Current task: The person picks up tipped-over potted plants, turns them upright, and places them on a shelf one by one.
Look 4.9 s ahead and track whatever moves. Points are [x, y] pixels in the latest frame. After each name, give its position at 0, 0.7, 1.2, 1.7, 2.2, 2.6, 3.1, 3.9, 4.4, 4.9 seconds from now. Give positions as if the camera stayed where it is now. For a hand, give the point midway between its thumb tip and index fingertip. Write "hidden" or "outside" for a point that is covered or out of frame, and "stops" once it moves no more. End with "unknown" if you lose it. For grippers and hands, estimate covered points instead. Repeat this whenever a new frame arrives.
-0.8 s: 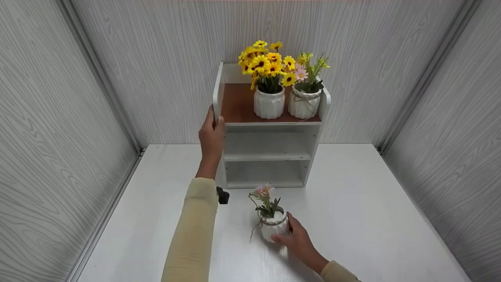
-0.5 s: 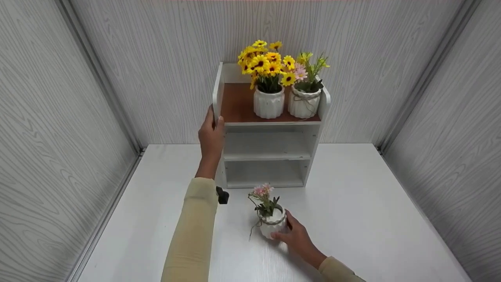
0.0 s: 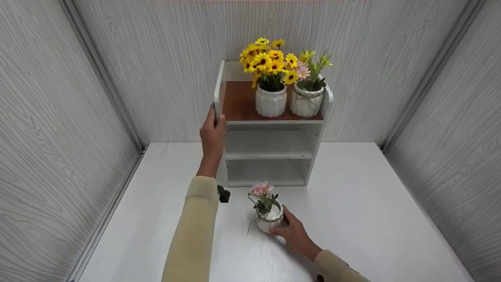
white pot with pink flowers: [268, 215] [270, 216] [269, 216] [270, 216] [270, 213] [270, 195] [263, 160] [247, 123] [243, 112] [241, 107]
right hand: [272, 212] [274, 211] [270, 207] [268, 207] [269, 204] [268, 187] [262, 151] [244, 111] [241, 99] [240, 92]

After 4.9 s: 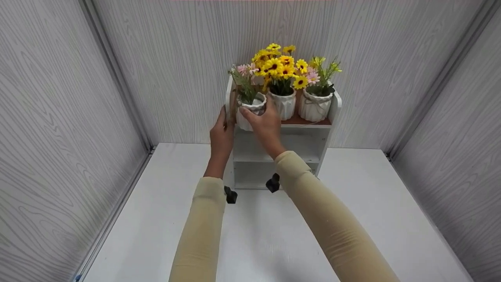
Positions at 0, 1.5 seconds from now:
white pot with pink flowers: [251, 110] [245, 101]
right hand: [251, 95] [243, 87]

